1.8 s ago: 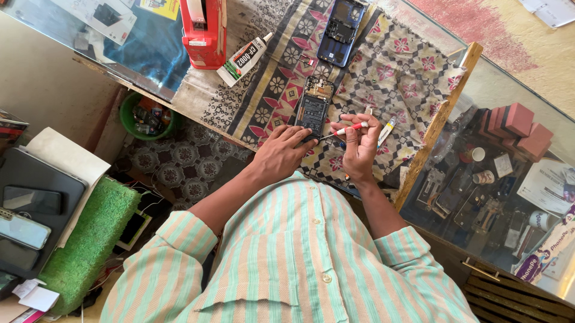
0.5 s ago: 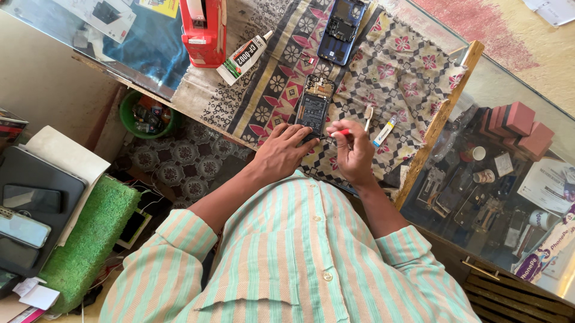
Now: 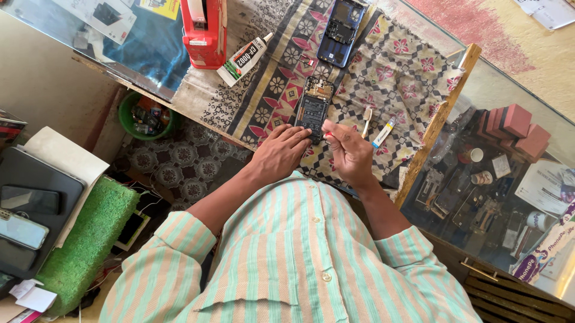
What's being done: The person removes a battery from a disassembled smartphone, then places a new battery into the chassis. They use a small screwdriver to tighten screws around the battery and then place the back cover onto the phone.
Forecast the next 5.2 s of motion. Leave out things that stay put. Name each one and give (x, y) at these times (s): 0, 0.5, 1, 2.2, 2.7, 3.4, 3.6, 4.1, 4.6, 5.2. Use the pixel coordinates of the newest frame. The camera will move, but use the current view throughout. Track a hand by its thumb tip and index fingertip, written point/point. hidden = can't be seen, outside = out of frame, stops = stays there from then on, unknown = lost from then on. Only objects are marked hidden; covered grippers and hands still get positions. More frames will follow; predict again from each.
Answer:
red and white screwdriver: (329, 136) (326, 135) (335, 132) (343, 137) (343, 136) (344, 139) (348, 142) (356, 143) (399, 117) (376, 94)
open black phone chassis with battery: (314, 109) (314, 109) (317, 108) (324, 112) (327, 114) (329, 117) (329, 118) (326, 119) (319, 113) (319, 113)
left hand: (302, 153)/(310, 139) (299, 153)/(309, 139) (293, 148)/(304, 134) (289, 153)/(309, 136) (292, 154)/(312, 138) (293, 157)/(314, 143) (293, 159)/(312, 145) (299, 160)/(315, 146) (297, 170)/(310, 138) (288, 162)/(288, 132)
right hand: (327, 136)/(327, 123) (324, 132)/(326, 120) (326, 131)/(332, 118) (338, 133)/(344, 125) (337, 133)/(347, 125) (343, 138)/(352, 128) (341, 138)/(353, 132) (350, 142)/(370, 131) (394, 115)/(401, 99) (365, 88)/(371, 92)

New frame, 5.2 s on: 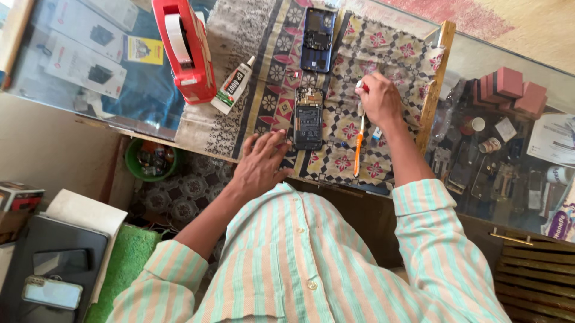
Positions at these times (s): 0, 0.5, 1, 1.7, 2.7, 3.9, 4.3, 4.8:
red and white screwdriver: (363, 87) (366, 86) (351, 110) (303, 149) (323, 131) (307, 145) (301, 145) (298, 147)
left hand: (291, 170)/(285, 141) (285, 165)/(283, 147) (288, 165)/(288, 147) (293, 168)/(294, 148) stops
right hand: (351, 83)/(358, 86) (355, 85)/(361, 85) (343, 107)/(347, 112) (306, 147)/(299, 143) (324, 130)/(332, 115) (303, 145)/(306, 134) (302, 144)/(296, 132) (300, 149)/(297, 142)

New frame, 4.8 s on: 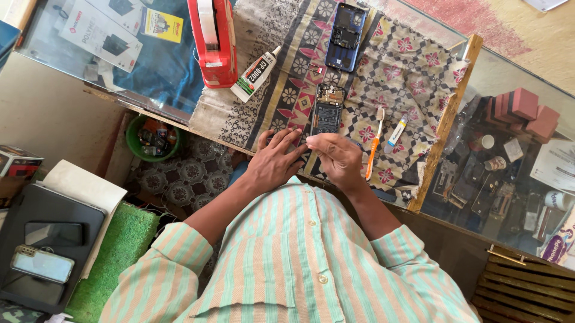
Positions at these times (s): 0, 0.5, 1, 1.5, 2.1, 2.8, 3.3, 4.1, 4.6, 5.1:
red and white screwdriver: (310, 144) (312, 143) (315, 141) (308, 144) (308, 145) (355, 127) (414, 104) (374, 95) (345, 152) (332, 154)
left hand: (301, 164)/(306, 144) (300, 164)/(306, 144) (299, 164)/(305, 146) (298, 164)/(305, 145) (298, 165)/(302, 146) (297, 164)/(304, 143) (316, 171)/(328, 149) (310, 171)/(309, 152) (310, 173)/(317, 158) (310, 171)/(319, 156)
right hand: (312, 146)/(310, 138) (309, 144)/(314, 132) (317, 145)/(315, 134) (313, 146)/(310, 139) (307, 147)/(308, 136) (361, 124)/(362, 111) (410, 102)/(423, 83) (366, 98)/(372, 97) (335, 153)/(339, 153) (329, 155)/(330, 151)

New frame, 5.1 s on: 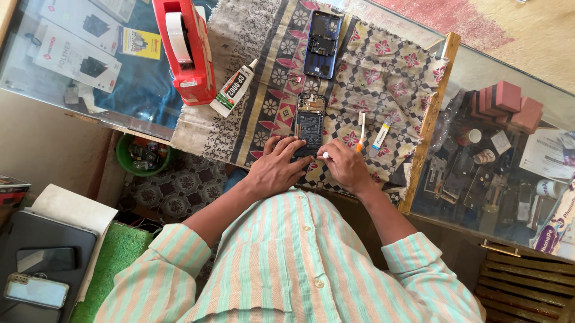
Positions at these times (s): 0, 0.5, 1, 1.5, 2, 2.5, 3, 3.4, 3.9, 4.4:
red and white screwdriver: (323, 156) (324, 158) (359, 142) (342, 147) stops
right hand: (320, 157)/(321, 153) (320, 159)/(321, 153) (352, 143)/(358, 114) (347, 144)/(354, 134) stops

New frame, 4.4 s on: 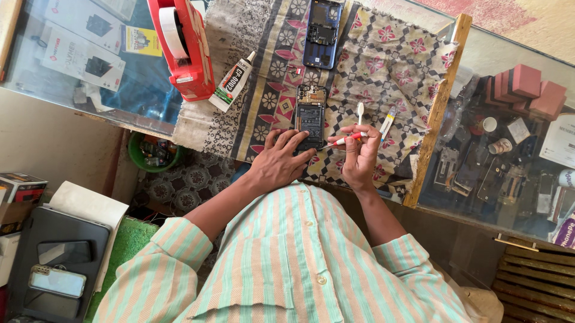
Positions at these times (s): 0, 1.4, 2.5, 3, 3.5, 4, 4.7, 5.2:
red and white screwdriver: (344, 140) (329, 146) (324, 147) (330, 138) (331, 138) (347, 133) (341, 31) (353, 28)
left hand: (304, 167)/(314, 152) (299, 165)/(302, 149) (296, 163)/(297, 147) (296, 161)/(296, 147) (297, 161)/(298, 146) (296, 161)/(298, 146) (289, 155)/(289, 142) (281, 152)/(282, 140)
right hand: (349, 138)/(356, 127) (329, 147)/(327, 134) (323, 145)/(327, 136) (324, 140)/(328, 129) (331, 139)/(328, 128) (345, 132)/(347, 119) (317, 51)/(319, 12) (329, 38)/(338, 24)

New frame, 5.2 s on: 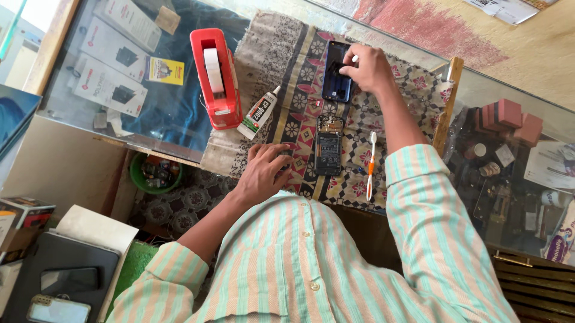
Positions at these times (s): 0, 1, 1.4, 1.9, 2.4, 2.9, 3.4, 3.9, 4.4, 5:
red and white screwdriver: (355, 60) (384, 77) (382, 77) (371, 106) (354, 144) (343, 157) (359, 156) (369, 163) (368, 163) (373, 168)
blue phone back cover: (338, 72) (335, 68) (332, 70) (351, 92) (340, 126) (329, 137) (345, 136) (358, 143) (357, 142) (358, 147)
black plastic motherboard shield: (337, 70) (372, 80) (370, 80) (376, 84) stops
left hand: (288, 172)/(289, 160) (326, 65)/(313, 59) (311, 60)/(311, 69) (356, 105)/(357, 112) (308, 130)/(313, 127) (301, 122)/(309, 122) (303, 122)/(325, 113) (308, 132)/(341, 116) (315, 135)/(347, 128) (301, 151)/(332, 128)
right hand: (333, 68)/(341, 56) (359, 78)/(371, 65) (358, 72)/(366, 63) (352, 110)/(353, 89) (329, 152)/(356, 112) (325, 161)/(345, 122) (333, 158)/(361, 126) (344, 159)/(371, 133) (344, 160)/(370, 133) (352, 168)/(364, 138)

